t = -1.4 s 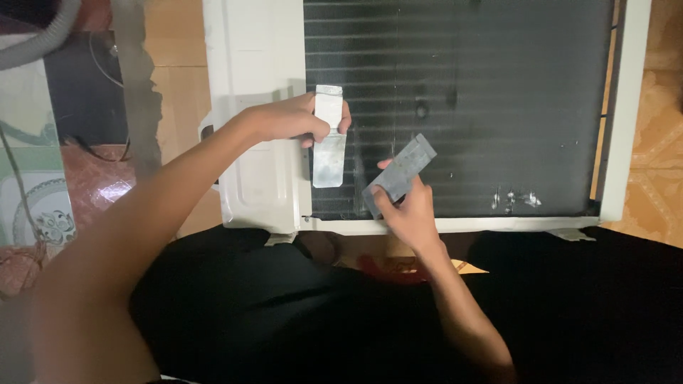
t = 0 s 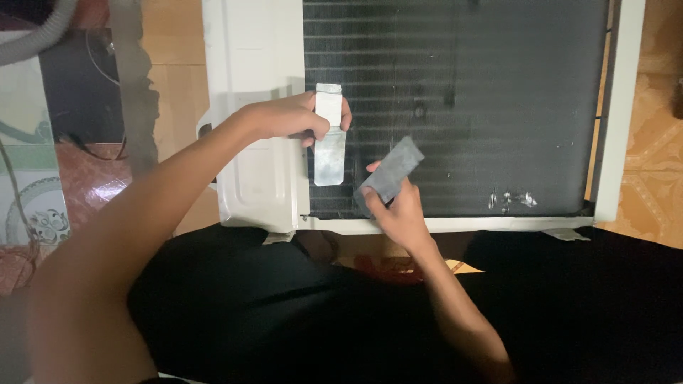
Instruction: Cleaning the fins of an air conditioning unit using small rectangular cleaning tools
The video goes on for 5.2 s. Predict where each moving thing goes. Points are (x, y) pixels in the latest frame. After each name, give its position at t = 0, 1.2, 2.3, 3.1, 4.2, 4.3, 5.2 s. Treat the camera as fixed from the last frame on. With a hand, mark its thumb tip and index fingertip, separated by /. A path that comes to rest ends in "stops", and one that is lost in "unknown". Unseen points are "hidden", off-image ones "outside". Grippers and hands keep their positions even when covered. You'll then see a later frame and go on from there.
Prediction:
shiny silver metal strip: (330, 134) (334, 132) (375, 150) stops
dull grey metal strip: (390, 175) (452, 186) (534, 180) (534, 181) (533, 191) (537, 191) (530, 187)
left hand: (319, 137)/(341, 134) (322, 136)/(347, 114) (374, 169)/(375, 141) (375, 166)/(378, 138) stops
right hand: (367, 190)/(367, 168) (418, 201)/(424, 185) (516, 187)/(517, 202) (514, 189)/(515, 198) (509, 198)/(516, 207) (518, 196)/(520, 203) (512, 194)/(514, 196)

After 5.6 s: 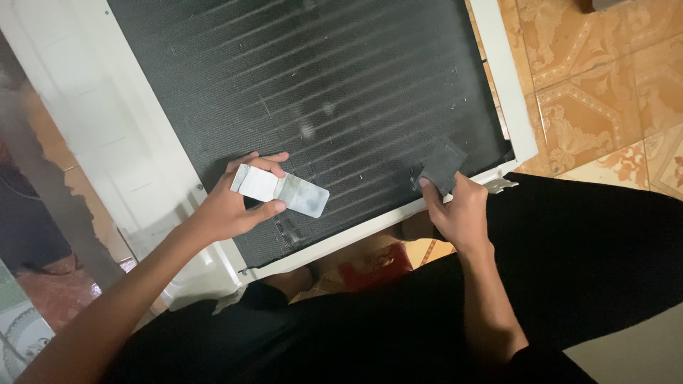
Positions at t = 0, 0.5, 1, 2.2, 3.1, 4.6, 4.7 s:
dull grey metal strip: (441, 167) (427, 174) (416, 178) (441, 171) (470, 176) (448, 164) (447, 164)
right hand: (429, 178)/(431, 175) (417, 181)/(429, 193) (410, 178)/(424, 196) (424, 177)/(428, 173) (435, 170)/(440, 178) (427, 170)/(430, 177) (428, 172)/(431, 174)

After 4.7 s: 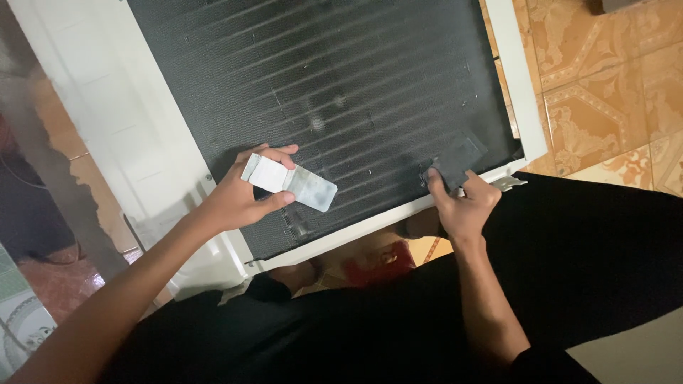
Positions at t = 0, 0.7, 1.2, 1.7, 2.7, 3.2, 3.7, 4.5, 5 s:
shiny silver metal strip: (289, 182) (290, 183) (291, 185) (286, 181) (279, 175) (239, 154) (248, 156) (231, 137) (241, 145)
dull grey metal strip: (456, 161) (445, 150) (426, 155) (526, 138) (509, 144) (477, 147) (442, 154) (378, 151) (352, 152)
left hand: (296, 202)/(289, 170) (296, 200)/(290, 170) (298, 202)/(293, 169) (292, 197)/(287, 170) (285, 186)/(277, 162) (240, 147)/(229, 126) (246, 140)/(257, 118) (251, 161)/(226, 93) (255, 156)/(252, 120)
right hand: (437, 168)/(439, 171) (428, 167)/(436, 179) (424, 163)/(433, 180) (474, 149)/(490, 147) (479, 150)/(488, 155) (451, 148)/(459, 125) (413, 162)/(428, 141) (348, 176)/(369, 135) (329, 168)/(338, 146)

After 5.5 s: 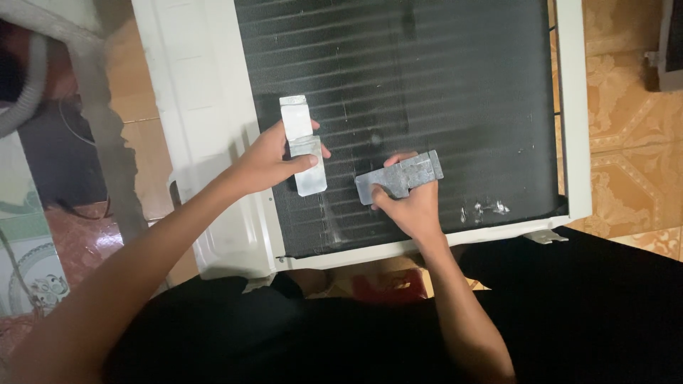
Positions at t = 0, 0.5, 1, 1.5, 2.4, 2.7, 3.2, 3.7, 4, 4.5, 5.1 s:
dull grey metal strip: (400, 177) (388, 179) (388, 167) (391, 168) (398, 167) (397, 167) (394, 169) (392, 169) (401, 167) (394, 171) (406, 166)
right hand: (379, 188)/(388, 171) (368, 175)/(366, 168) (368, 173)/(360, 173) (372, 173)/(362, 164) (377, 174)/(370, 171) (378, 174)/(369, 171) (373, 173)/(366, 176) (373, 169)/(368, 172) (381, 168)/(377, 165) (374, 175)/(370, 176) (384, 169)/(380, 164)

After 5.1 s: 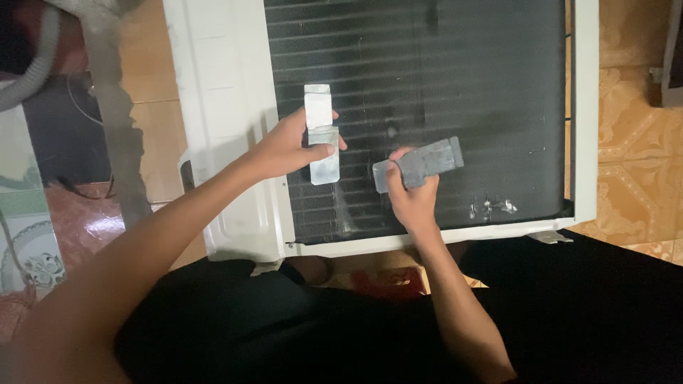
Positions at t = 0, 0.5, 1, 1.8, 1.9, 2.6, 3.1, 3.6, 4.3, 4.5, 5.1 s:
shiny silver metal strip: (321, 134) (321, 135) (319, 136) (316, 138) (315, 138) (315, 135) (302, 124) (287, 116) stops
dull grey metal strip: (417, 164) (404, 167) (424, 161) (377, 190) (377, 189) (375, 189) (387, 182) (393, 148) (401, 209) (398, 236) (392, 244)
left hand: (336, 149)/(338, 119) (334, 150)/(338, 119) (330, 152)/(337, 119) (325, 153)/(324, 109) (326, 153)/(321, 107) (324, 151)/(321, 106) (311, 138)/(315, 104) (295, 123)/(292, 87) stops
right hand: (395, 165)/(391, 161) (384, 168)/(380, 170) (399, 162)/(396, 159) (354, 198)/(352, 192) (354, 198)/(352, 193) (352, 202)/(351, 197) (353, 185)/(360, 173) (362, 163)/(374, 131) (374, 220)/(381, 198) (369, 240)/(384, 222) (361, 240)/(382, 228)

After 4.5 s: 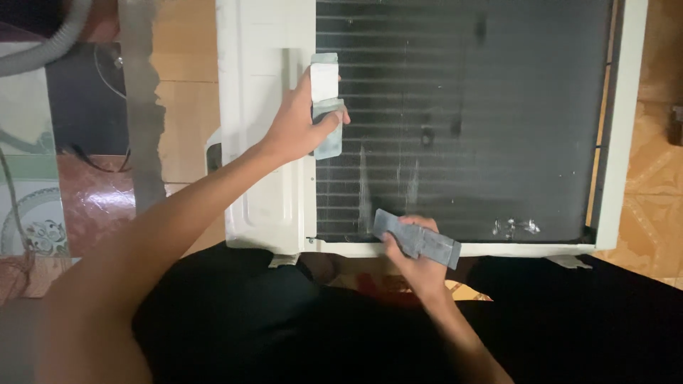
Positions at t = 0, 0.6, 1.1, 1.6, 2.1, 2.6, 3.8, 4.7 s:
dull grey metal strip: (416, 238) (409, 245) (406, 245) (404, 248) (405, 242) (402, 238) (462, 217) (455, 218)
left hand: (333, 115)/(335, 76) (332, 116)/(335, 77) (332, 117)/(334, 79) (333, 116)/(335, 77) (332, 117)/(336, 78) (331, 117)/(335, 79) (333, 114)/(337, 78) (330, 97)/(343, 70)
right hand: (386, 239)/(404, 223) (377, 238)/(401, 228) (375, 237)/(400, 230) (372, 234)/(403, 232) (373, 232)/(401, 226) (373, 227)/(400, 224) (437, 201)/(468, 190) (436, 194)/(435, 188)

